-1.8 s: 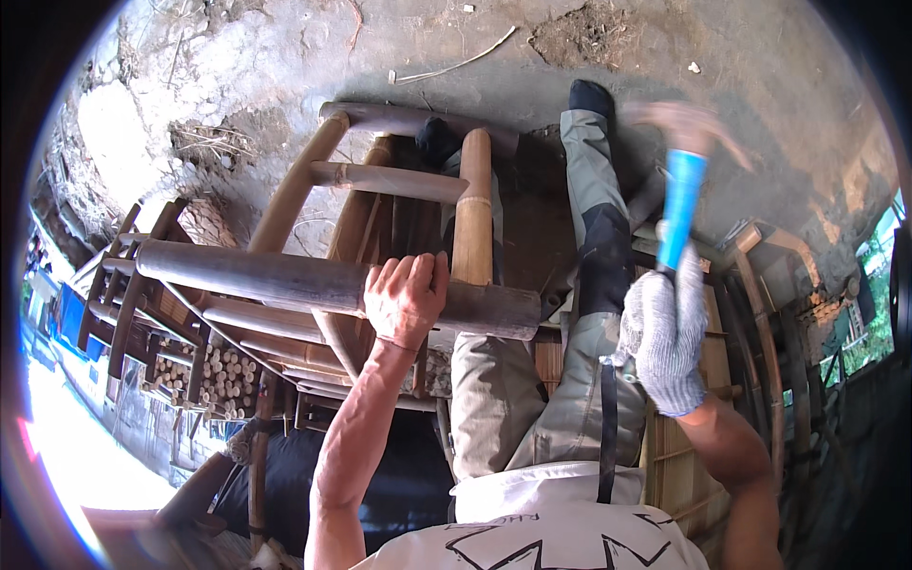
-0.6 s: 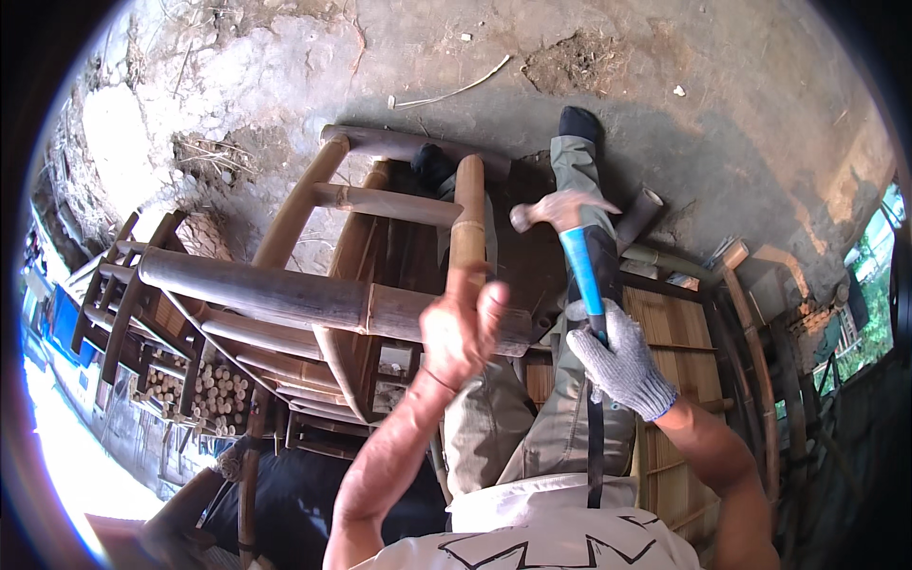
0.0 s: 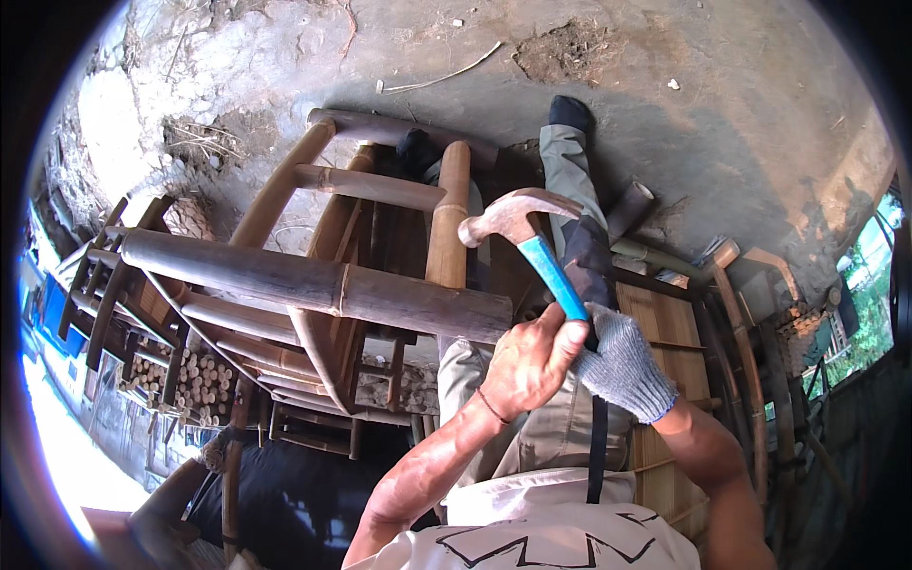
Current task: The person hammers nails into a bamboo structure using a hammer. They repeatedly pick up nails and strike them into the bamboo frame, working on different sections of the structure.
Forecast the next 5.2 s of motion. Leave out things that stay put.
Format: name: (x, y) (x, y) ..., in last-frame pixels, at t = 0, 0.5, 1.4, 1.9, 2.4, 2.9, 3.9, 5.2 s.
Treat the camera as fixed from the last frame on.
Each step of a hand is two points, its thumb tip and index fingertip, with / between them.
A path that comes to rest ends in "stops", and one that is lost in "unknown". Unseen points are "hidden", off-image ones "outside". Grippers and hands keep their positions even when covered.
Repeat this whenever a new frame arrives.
claw hammer with blue handle: (543, 261) (591, 206) (539, 249) (518, 255) (532, 234) (620, 192) (505, 279) (524, 112)
small metal nail: hidden (546, 292) (429, 279) (433, 281) (430, 280) hidden hidden hidden
left hand: (579, 321)/(574, 316) (551, 307)/(544, 288) (436, 284)/(431, 279) (440, 286)/(436, 282) (436, 281)/(431, 277) (368, 256)/(359, 264) (410, 267)/(404, 260) (439, 134)/(438, 133)
right hand: (558, 340)/(572, 326) (562, 281)/(559, 292) (555, 316)/(550, 305) (552, 333)/(550, 280) (571, 306)/(566, 260) (601, 277)/(597, 252) (537, 337)/(538, 314) (509, 143)/(518, 142)

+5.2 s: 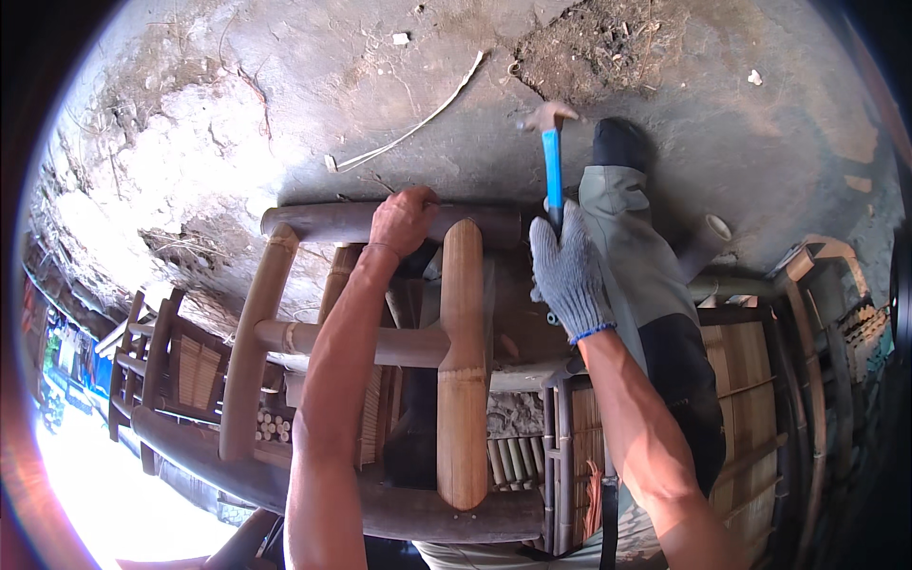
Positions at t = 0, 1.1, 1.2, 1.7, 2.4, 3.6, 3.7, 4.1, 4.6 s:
claw hammer with blue handle: (551, 161) (536, 192) (533, 198) (516, 205) (496, 217) (500, 192) (492, 208) (488, 215) (540, 191)
small metal nail: (436, 205) (448, 212) (450, 213) (448, 212) (450, 212) (462, 209) (461, 208) (463, 211) hidden
left hand: (435, 207)/(435, 202) (446, 215)/(443, 215) (447, 211)/(445, 210) (444, 214)/(441, 207) (444, 216)/(441, 210) (461, 216)/(456, 210) (461, 216)/(456, 210) (424, 191)/(417, 199) (381, 163)/(396, 197)
right hand: (535, 222)/(550, 209) (525, 250)/(540, 222) (530, 251)/(540, 229) (518, 258)/(528, 234) (509, 266)/(520, 251) (515, 251)/(522, 223) (510, 267)/(520, 232) (507, 263)/(516, 245) (512, 247)/(525, 251)

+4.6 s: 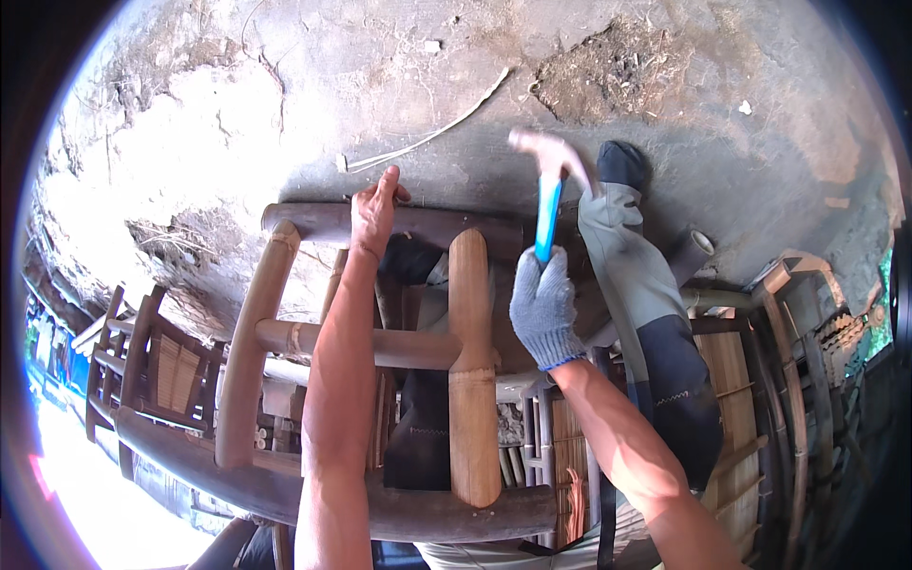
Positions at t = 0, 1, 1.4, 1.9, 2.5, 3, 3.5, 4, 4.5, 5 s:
claw hammer with blue handle: (549, 204) (528, 165) (549, 153) (552, 150) (558, 170) (520, 222) (504, 230) (539, 211) (508, 232) (551, 198)
small metal nail: hidden hidden hidden hidden (494, 175) (473, 221) (470, 214) (476, 223) stops
left hand: (393, 168)/(403, 202) (483, 174)/(519, 204) (508, 183)/(524, 218) (522, 191)/(527, 219) (487, 187)/(479, 180) (459, 221)/(458, 218) (460, 220)/(457, 217) (462, 222)/(459, 218) (463, 220)/(459, 217) (470, 221)/(467, 219)
right hand: (521, 255)/(531, 260) (514, 237)/(522, 231) (529, 218)/(529, 230) (525, 214)/(525, 232) (538, 210)/(534, 236) (525, 271)/(538, 242) (521, 270)/(535, 247) (537, 257)/(547, 235) (522, 275)/(532, 250) (545, 252)/(556, 237)

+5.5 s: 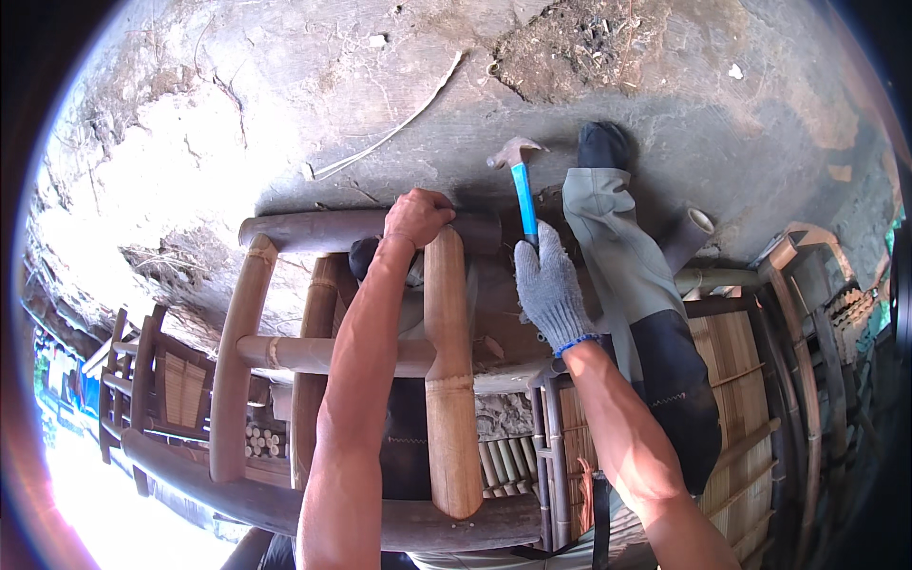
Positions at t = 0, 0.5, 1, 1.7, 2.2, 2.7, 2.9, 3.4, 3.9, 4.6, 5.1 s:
claw hammer with blue handle: (523, 191) (486, 203) (547, 151) (485, 225) (493, 196) (438, 123) (319, 148) (303, 119) (229, 152) (281, 566) outside
small metal nail: hidden hidden hidden hidden hidden hidden hidden hidden (275, 205) (177, 452) (170, 394)
left hand: (447, 212)/(444, 206) (448, 215)/(446, 209) (375, 175)/(374, 201) (345, 160)/(351, 201) (343, 159)/(377, 201) (435, 176)/(482, 220) (379, 184)/(457, 223) (311, 165)/(400, 183) (285, 239)/(295, 218) (180, 457)/(177, 458) (181, 443)/(178, 446)
right hand: (524, 244)/(533, 225) (505, 250)/(516, 218) (516, 231)/(532, 215) (511, 244)/(528, 251) (499, 261)/(514, 261) (444, 258)/(457, 246) (389, 295)/(407, 270) (349, 240)/(389, 227) (274, 252)/(314, 267) outside outside/(278, 569)

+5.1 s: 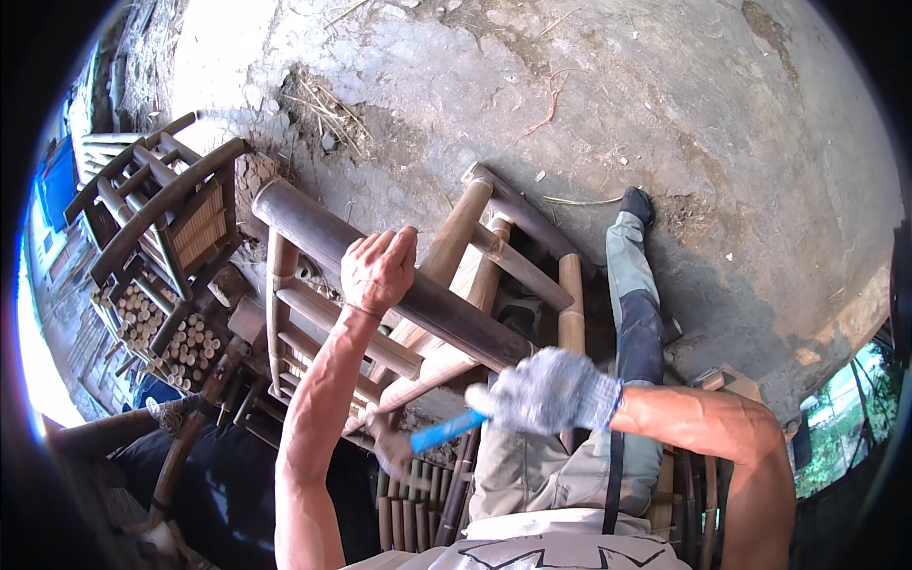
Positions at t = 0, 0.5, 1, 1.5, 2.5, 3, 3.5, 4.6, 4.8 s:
claw hammer with blue handle: (440, 433) (604, 202) (545, 175) (517, 187) (543, 182) (514, 187) (520, 187) (516, 179) (542, 163)
small metal nail: (459, 205) (489, 178) (474, 169) (476, 175) (476, 177) (478, 177) hidden (485, 178) (485, 177)
left hand: (413, 239)/(412, 238) (481, 191)/(479, 186) (475, 171)/(472, 169) (474, 176)/(474, 175) (476, 175)/(474, 174) (475, 176)/(474, 175) (476, 178)/(474, 179) stops
right hand: (499, 398)/(486, 374) (599, 240)/(596, 251) (542, 203)/(544, 206) (520, 216)/(522, 212) (536, 208)/(534, 211) (518, 214)/(521, 213) (524, 211)/(527, 222) (523, 207)/(528, 204) (531, 193)/(536, 197)

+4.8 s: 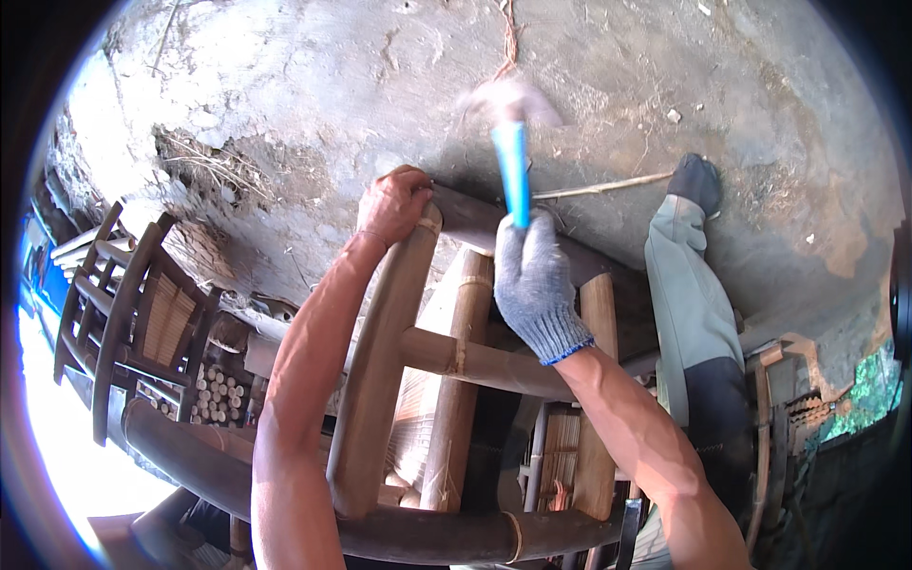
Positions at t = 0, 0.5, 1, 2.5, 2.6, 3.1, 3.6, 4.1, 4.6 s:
claw hammer with blue handle: (513, 161) (475, 168) (549, 150) (557, 195) (556, 194) (502, 203) (528, 179) (527, 182) (492, 196)
small metal nail: outside outside outside (460, 15) (462, 34) (429, 192) stops
left hand: (426, 199)/(427, 191) (424, 252)/(381, 265) (436, 254)/(388, 269) (461, 30)/(445, 36) (460, 44)/(447, 47) (417, 196)/(415, 195) stops
right hand: (503, 234)/(515, 232) (500, 223)/(515, 233) (495, 226)/(511, 232) (545, 248)/(551, 263) (545, 248)/(551, 262) (512, 258)/(519, 250) (504, 253)/(506, 240) (517, 234)/(520, 246) (503, 251)/(510, 258)

